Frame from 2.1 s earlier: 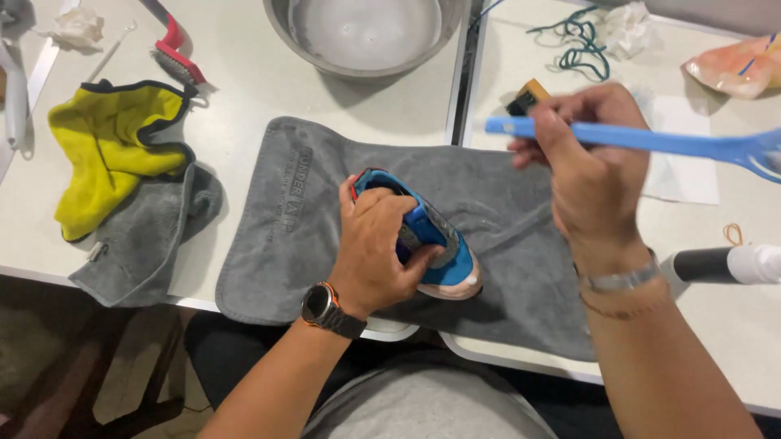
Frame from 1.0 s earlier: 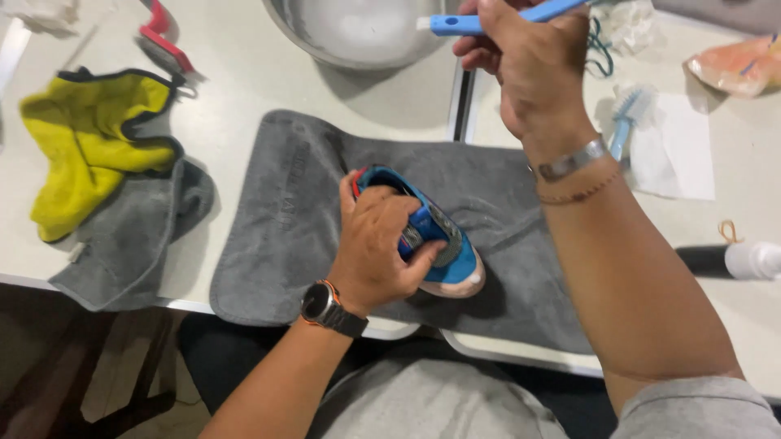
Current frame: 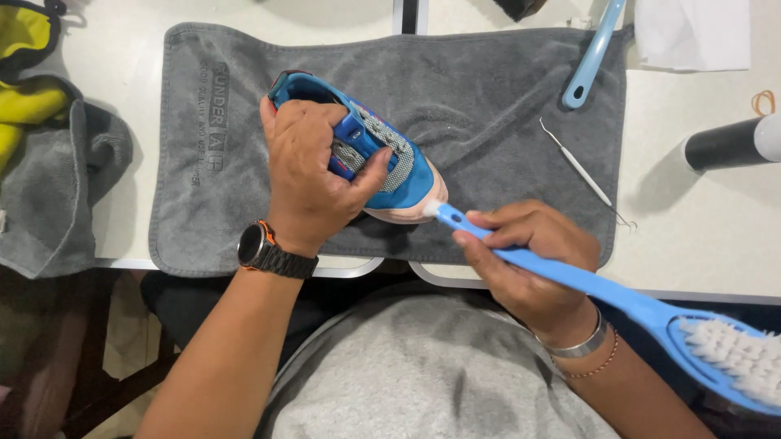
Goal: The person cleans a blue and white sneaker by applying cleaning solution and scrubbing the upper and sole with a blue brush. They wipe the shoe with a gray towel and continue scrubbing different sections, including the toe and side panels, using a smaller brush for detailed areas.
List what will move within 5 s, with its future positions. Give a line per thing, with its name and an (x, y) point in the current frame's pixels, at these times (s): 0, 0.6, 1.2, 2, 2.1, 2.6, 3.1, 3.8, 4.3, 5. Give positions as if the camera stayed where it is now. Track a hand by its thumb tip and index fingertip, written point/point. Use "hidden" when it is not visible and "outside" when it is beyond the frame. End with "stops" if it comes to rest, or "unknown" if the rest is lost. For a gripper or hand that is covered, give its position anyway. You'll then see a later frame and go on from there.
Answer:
long blue double-ended brush: (610, 293) (608, 284) (608, 271) (598, 307) (607, 286) (610, 271) (607, 268) (608, 273) (598, 282) (598, 229)
right hand: (456, 233)/(487, 243) (463, 226)/(496, 242) (474, 216)/(507, 237) (456, 234)/(490, 261) (470, 215)/(498, 242) (483, 200)/(500, 227) (484, 198)/(514, 232) (482, 197)/(510, 233) (474, 200)/(497, 239) (471, 177)/(496, 210)

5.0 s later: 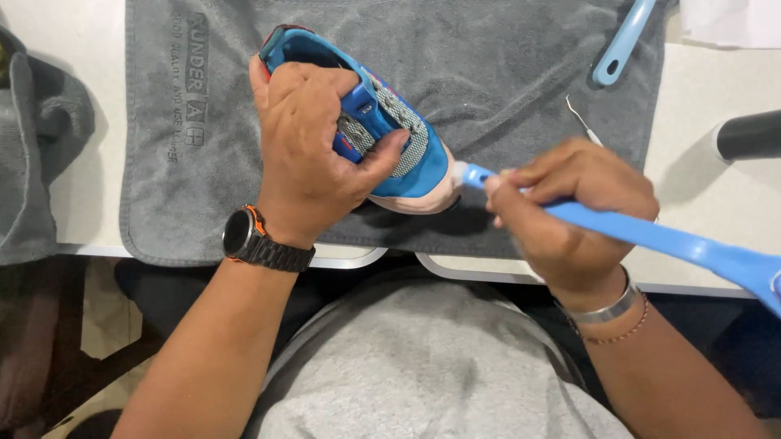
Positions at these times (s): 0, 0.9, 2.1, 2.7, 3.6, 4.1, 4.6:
long blue double-ended brush: (641, 233) (655, 163) (573, 334) (626, 295) (624, 309) (633, 286) (653, 244)
right hand: (494, 165)/(521, 204) (483, 172)/(537, 192) (447, 232)/(481, 265) (502, 184)/(526, 231) (475, 220)/(511, 258) (487, 205)/(520, 242) (495, 200)/(535, 233)

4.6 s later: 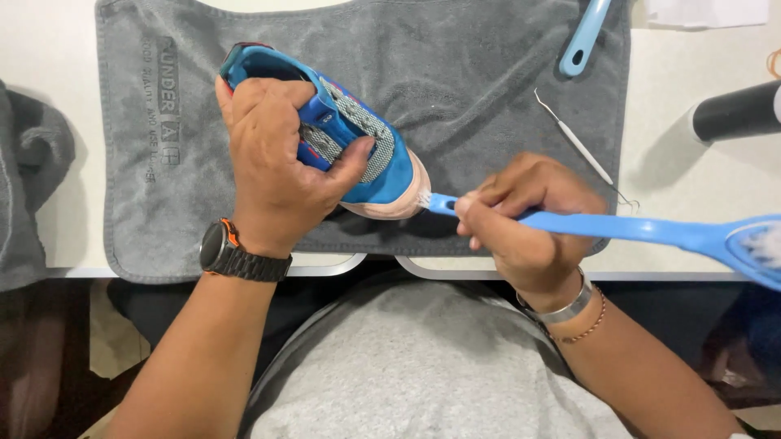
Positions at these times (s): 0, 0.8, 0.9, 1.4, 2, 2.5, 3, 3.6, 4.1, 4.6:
small blue sneaker with pink toe: (332, 133) (332, 133) (332, 134) (330, 137) (331, 134) (332, 136) (336, 137) (337, 140) (341, 134) (296, 150)
long blue double-ended brush: (616, 228) (613, 171) (612, 189) (610, 186) (609, 157) (599, 96) (602, 81) (644, 195) (647, 263) (652, 228)
left hand: (367, 144)/(315, 105) (369, 140)/(314, 107) (367, 142)/(314, 106) (367, 141)/(313, 107) (368, 144)/(314, 108) (368, 149)/(316, 107) (369, 148)/(318, 103) (371, 144)/(321, 108) (365, 116)/(315, 105) (281, 194)/(246, 119)
right hand: (462, 195)/(502, 226) (470, 160)/(510, 187) (457, 190)/(501, 211) (462, 191)/(513, 207) (459, 166)/(504, 184) (441, 158)/(495, 165) (434, 152)/(489, 161) (464, 155)/(507, 192) (437, 224)/(478, 247) (512, 198)/(539, 191)

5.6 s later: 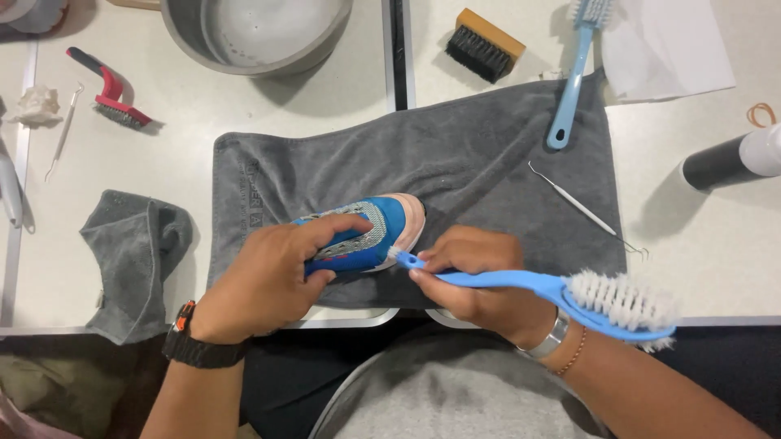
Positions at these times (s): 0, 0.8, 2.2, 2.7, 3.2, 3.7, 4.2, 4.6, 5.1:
small blue sneaker with pink toe: (345, 241) (337, 221) (347, 262) (322, 246) (331, 244) (387, 275) (404, 277) (399, 270) (398, 271)
long blue double-ended brush: (531, 282) (618, 248) (603, 163) outside outside (669, 294) (675, 299) (640, 338) (647, 322)
left hand: (323, 277)/(364, 226) (323, 255)/(335, 177) (350, 290)/(362, 234) (306, 261)/(340, 213) (325, 270)/(346, 213) (384, 317)/(406, 255) (395, 319)/(414, 270) (394, 312)/(407, 265) (392, 313)/(407, 267)
right hand: (412, 273)/(425, 277) (493, 245)/(513, 243) (469, 175)/(484, 179) (245, 3)/outside outside (535, 246)/(537, 236) (514, 273)/(527, 269) (477, 296)/(495, 303) (479, 285)/(493, 295)

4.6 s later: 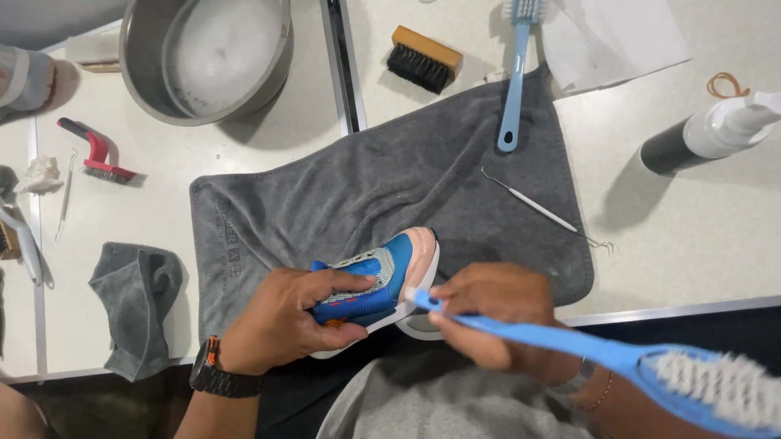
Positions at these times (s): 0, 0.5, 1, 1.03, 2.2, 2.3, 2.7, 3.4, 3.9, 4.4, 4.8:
small blue sneaker with pink toe: (362, 290) (364, 290) (369, 288) (366, 288) (374, 293) (377, 294) (378, 297) (378, 304) stops
long blue double-ended brush: (586, 345) (588, 329) (585, 275) (591, 255) (579, 211) (580, 200) (578, 173) (562, 165) (552, 176) (537, 224) (589, 211)
left hand: (363, 331)/(368, 285) (363, 332)/(370, 286) (365, 331)/(374, 291) (365, 332)/(373, 291) (373, 343)/(386, 302) (373, 345)/(388, 303) (376, 349)/(392, 306) (376, 356)/(395, 316) (374, 362)/(391, 319) stops
right hand: (425, 314)/(443, 319) (425, 302)/(440, 311) (440, 285)/(455, 288) (443, 276)/(458, 277) (439, 272)/(461, 269) (443, 262)/(463, 260) (443, 266)/(462, 259) (460, 280)/(481, 268) (467, 291)/(482, 282) (463, 312)/(483, 308) (455, 272)/(473, 269)

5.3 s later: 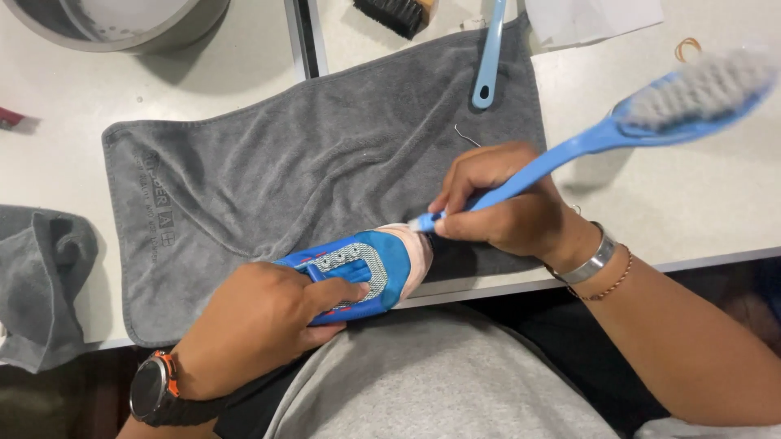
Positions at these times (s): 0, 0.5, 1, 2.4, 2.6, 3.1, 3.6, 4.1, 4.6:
small blue sneaker with pink toe: (339, 278) (338, 277) (337, 277) (337, 275) (336, 276) (337, 274) (334, 272) (329, 275) (318, 240)
long blue double-ended brush: (580, 145) (571, 143) (564, 175) (578, 308) (569, 347) (562, 376) (583, 357) (579, 339) (629, 238)
left hand: (341, 334)/(355, 292) (341, 332)/(352, 291) (336, 333)/(359, 292) (337, 332)/(356, 286) (338, 329)/(356, 287) (338, 326)/(354, 282) (337, 322)/(348, 285) (331, 322)/(343, 285) (282, 257)/(350, 265)
right hand: (431, 227)/(457, 220) (421, 224)/(446, 219) (417, 222)/(439, 227) (449, 251)/(469, 267) (422, 289)/(443, 304) (420, 308)/(436, 317) (435, 293)/(452, 312) (429, 308)/(447, 321) (484, 248)/(508, 242)

